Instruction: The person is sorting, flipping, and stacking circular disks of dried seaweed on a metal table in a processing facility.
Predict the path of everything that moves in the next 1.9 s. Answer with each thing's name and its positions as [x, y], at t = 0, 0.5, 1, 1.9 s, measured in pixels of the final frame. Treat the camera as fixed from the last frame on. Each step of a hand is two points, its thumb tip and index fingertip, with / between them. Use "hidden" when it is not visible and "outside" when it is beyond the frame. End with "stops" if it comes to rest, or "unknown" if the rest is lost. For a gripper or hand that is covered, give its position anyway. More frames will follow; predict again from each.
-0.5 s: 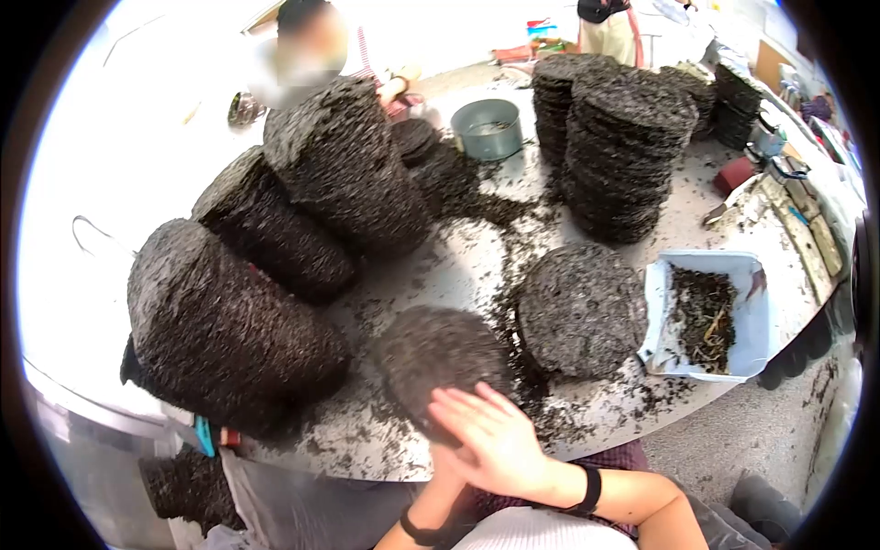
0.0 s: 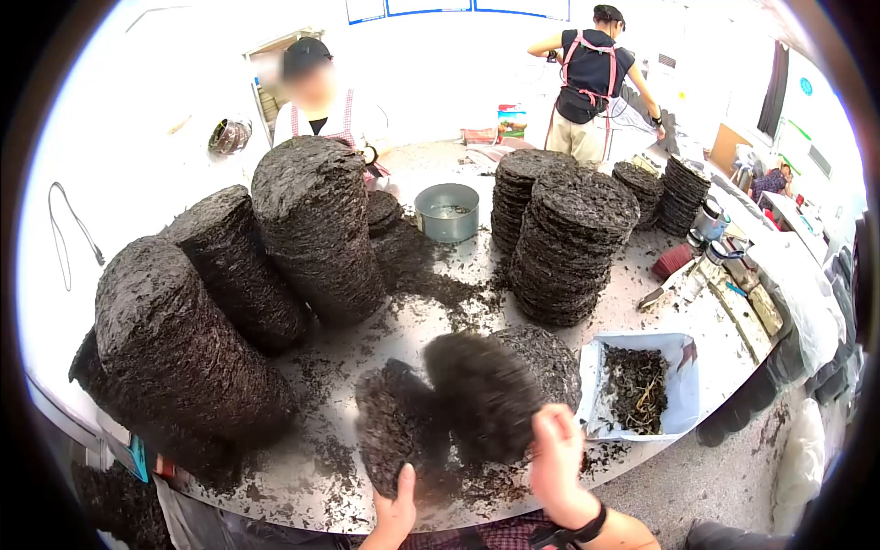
dark round seaweed disk: [388, 429] [495, 380] [506, 375] [473, 281]
dark round seaweed disk: [484, 396] [546, 385] hidden hidden
short stack of seaweed disks: [536, 371] [536, 371] [514, 382] [494, 277]
left hand: [406, 468]/[394, 450] [501, 442]/[495, 397] [513, 429]/[544, 390] [477, 340]/[489, 293]
right hand: [538, 419]/[537, 414] [585, 424]/[583, 415] [567, 461]/[566, 457] [579, 463]/[579, 456]

